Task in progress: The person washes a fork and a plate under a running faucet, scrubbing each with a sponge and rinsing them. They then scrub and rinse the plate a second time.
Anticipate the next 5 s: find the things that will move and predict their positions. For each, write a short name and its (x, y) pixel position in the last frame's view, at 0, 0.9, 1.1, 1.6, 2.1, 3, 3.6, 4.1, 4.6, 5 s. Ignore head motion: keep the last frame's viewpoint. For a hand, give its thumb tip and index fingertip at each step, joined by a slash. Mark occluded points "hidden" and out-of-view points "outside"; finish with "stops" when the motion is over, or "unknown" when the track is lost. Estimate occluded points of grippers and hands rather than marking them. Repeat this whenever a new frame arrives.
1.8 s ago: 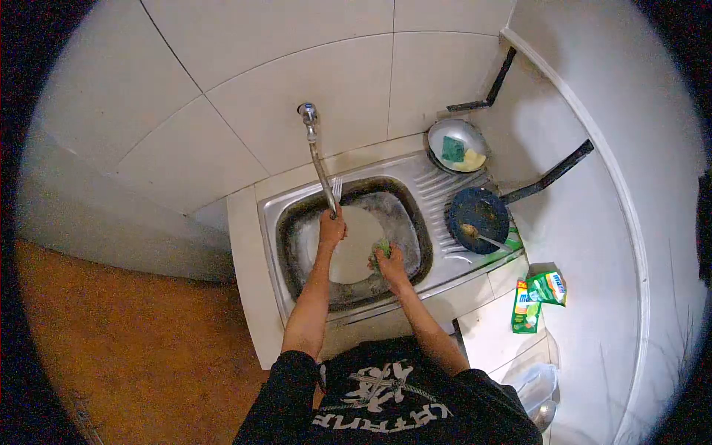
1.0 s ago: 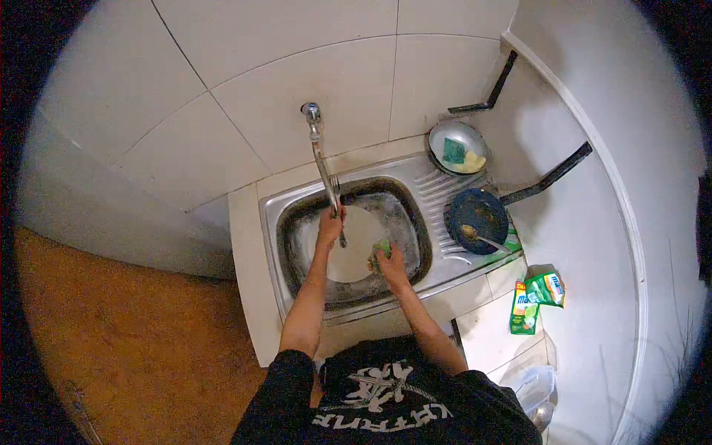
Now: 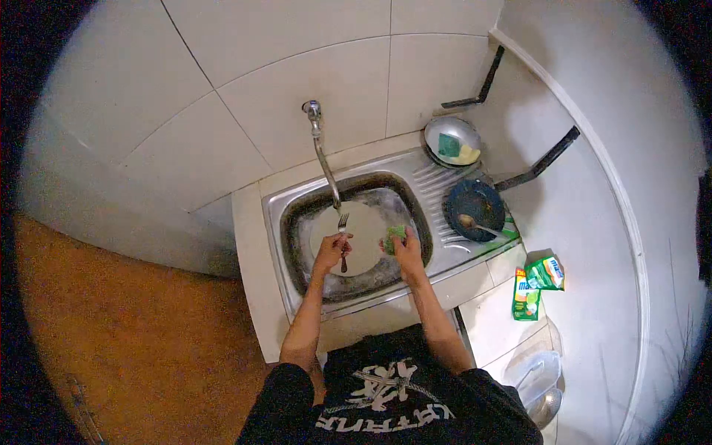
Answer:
metal fork: (343, 241) (359, 243) (374, 246) (490, 301) (549, 380) (530, 380) (530, 380) (530, 380) hidden hidden
light green scrubbing sponge: (395, 238) (415, 273) (433, 297) (512, 349) (549, 408) (554, 433) (510, 336) (414, 272) (405, 244) (402, 249)
left hand: (345, 235)/(352, 238) (359, 237)/(363, 238) (374, 239)/(377, 239) (492, 300)/(490, 299) (521, 383)/(526, 371) (534, 386)/(537, 381) (436, 302)/(436, 300) (350, 275)/(353, 276) (344, 270)/(333, 266) (340, 272)/(314, 266)
right hand: (395, 237)/(395, 229) (419, 271)/(423, 264) (438, 295)/(440, 286) (518, 352)/(521, 342) (552, 411)/(556, 401) (558, 436)/(562, 429) (519, 337)/(515, 325) (427, 263)/(419, 261) (401, 233)/(402, 235) (395, 245)/(400, 242)

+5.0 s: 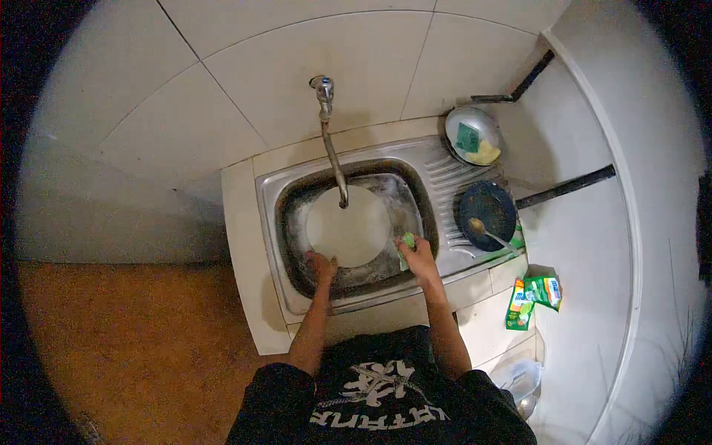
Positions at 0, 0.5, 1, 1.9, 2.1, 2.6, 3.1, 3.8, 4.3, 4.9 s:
round white plate: (348, 227) (348, 226) (348, 222) (344, 231) (338, 227) (332, 230) (336, 225) (348, 222) stops
left hand: (336, 258)/(308, 250) (332, 255)/(316, 252) (327, 246)/(312, 243) (313, 252)/(313, 247) (306, 248)/(307, 244) (304, 248)/(306, 245) (307, 243)/(306, 241) (319, 234)/(314, 235) stops
right hand: (399, 243)/(404, 239) (395, 244)/(400, 237) (390, 242)/(399, 230) (397, 246)/(397, 241) (393, 245)/(395, 236) (372, 263)/(353, 239) (368, 246)/(353, 224) (375, 254)/(362, 230) (379, 246)/(368, 220) (379, 243)/(372, 219)

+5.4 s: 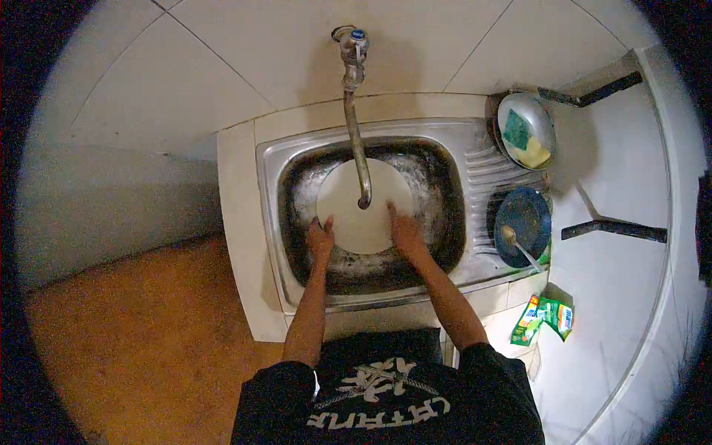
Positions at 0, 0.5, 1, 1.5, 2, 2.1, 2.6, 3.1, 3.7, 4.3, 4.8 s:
light green scrubbing sponge: hidden hidden (411, 233) (423, 250) (522, 135) (512, 129) stops
metal spoon: (520, 247) (520, 247) (520, 247) (520, 247) (520, 247) (520, 247) (515, 239) (513, 237) (509, 234) (512, 232) (516, 239)
left hand: (332, 216)/(321, 218) (333, 216)/(322, 219) (342, 233)/(318, 220) (367, 257)/(357, 232) (357, 251)/(343, 225) (357, 253)/(343, 227) (356, 251)/(342, 228) (355, 253)/(342, 228) (355, 254)/(343, 231) (363, 252)/(350, 235) (358, 254)/(353, 243)
right hand: (397, 229)/(390, 203) (392, 250)/(381, 221) (407, 236)/(409, 224) (429, 246)/(437, 233) (535, 153)/(541, 151) (510, 171)/(524, 162) (522, 259)/(526, 253) (522, 259)/(531, 250) (519, 250)/(522, 248) (521, 251)/(523, 253) (520, 258)/(518, 263)

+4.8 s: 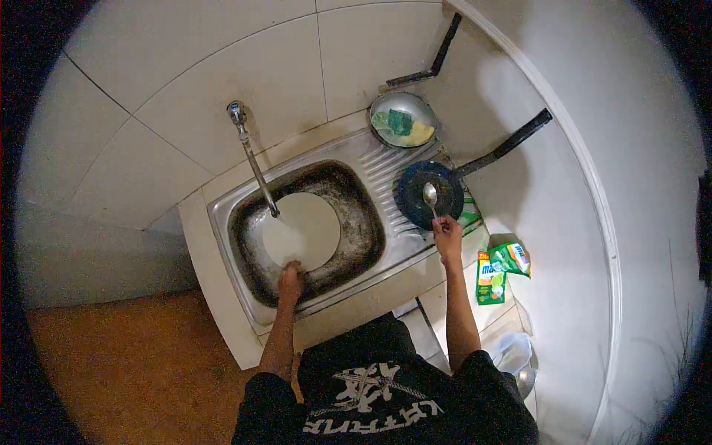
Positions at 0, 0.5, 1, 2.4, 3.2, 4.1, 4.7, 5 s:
left hand: (303, 269)/(297, 262) (298, 272)/(293, 269) (308, 278)/(296, 262) (297, 270)/(288, 254) (290, 257)/(283, 243) (284, 249)/(275, 233) (285, 251)/(267, 234) (293, 264)/(273, 247)
right hand: (435, 219)/(436, 224) (438, 224)/(443, 224) (429, 232)/(440, 219) (304, 259)/(297, 245) (322, 243)/(318, 226) (308, 241)/(301, 225) (302, 241)/(303, 221) (300, 249)/(293, 229)

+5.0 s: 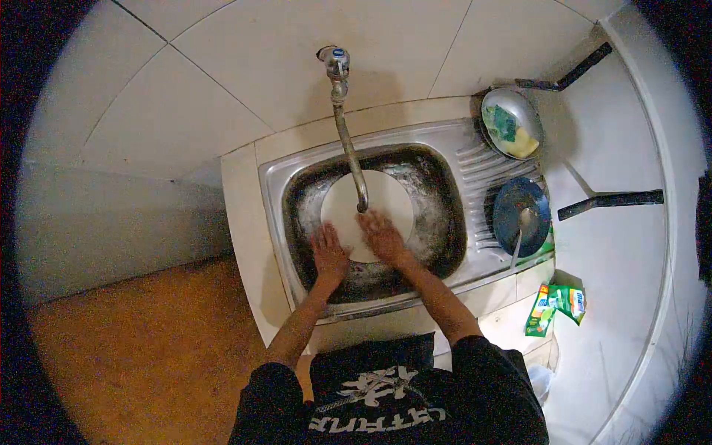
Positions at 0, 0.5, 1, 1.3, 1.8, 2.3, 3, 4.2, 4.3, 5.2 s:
round white plate: (367, 216) (367, 216) (367, 216) (367, 216) (366, 215) (367, 218) (372, 217) (428, 221) (431, 225) (408, 229)
left hand: (350, 251)/(331, 227) (353, 244)/(332, 223) (358, 250)/(347, 228) (374, 271)/(377, 250) (371, 257)/(369, 232) (351, 238)/(340, 217) (389, 263)/(396, 241) (373, 203)/(373, 207) (372, 201)/(374, 210) (351, 211)/(352, 209)
right hand: (365, 238)/(362, 214) (386, 236)/(396, 212) (384, 236)/(390, 213) (385, 245)/(381, 223) (405, 222)/(414, 206) (397, 221)/(408, 211) (402, 214)/(404, 205) (453, 237)/(457, 226) (457, 239)/(459, 229) (446, 244)/(449, 233)

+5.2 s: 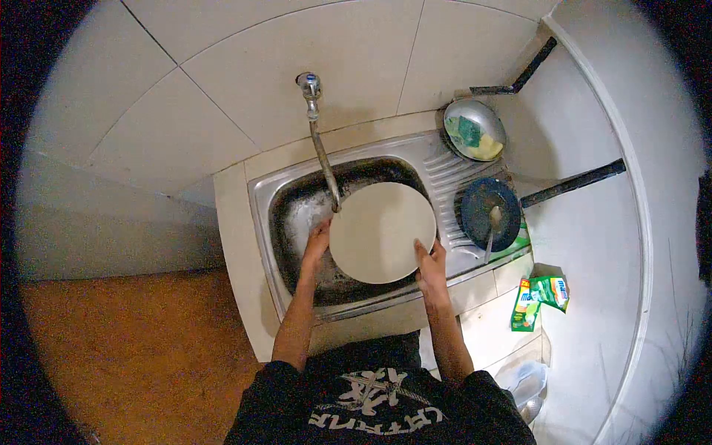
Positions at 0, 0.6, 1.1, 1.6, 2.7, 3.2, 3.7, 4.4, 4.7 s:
light green scrubbing sponge: (456, 129) (456, 129) (456, 129) (456, 129) (456, 129) (456, 129) (479, 116) (451, 151) (421, 188)
round white plate: (383, 233) (328, 229) (292, 226) (347, 228) (362, 234) stops
left hand: (330, 219)/(332, 218) (284, 235)/(288, 235) (254, 246)/(260, 244) (306, 223)/(306, 225) (331, 219)/(317, 224) (327, 223)/(317, 221) (355, 251)/(343, 230) (365, 247)/(357, 223) (357, 241)/(346, 218)
right hand: (417, 242)/(420, 232) (366, 220)/(365, 218) (331, 209)/(342, 205) (379, 217)/(377, 217) (393, 223)/(406, 212) (464, 141)/(465, 131) (478, 120)/(480, 120) (463, 148)/(458, 146) (427, 189)/(423, 180)

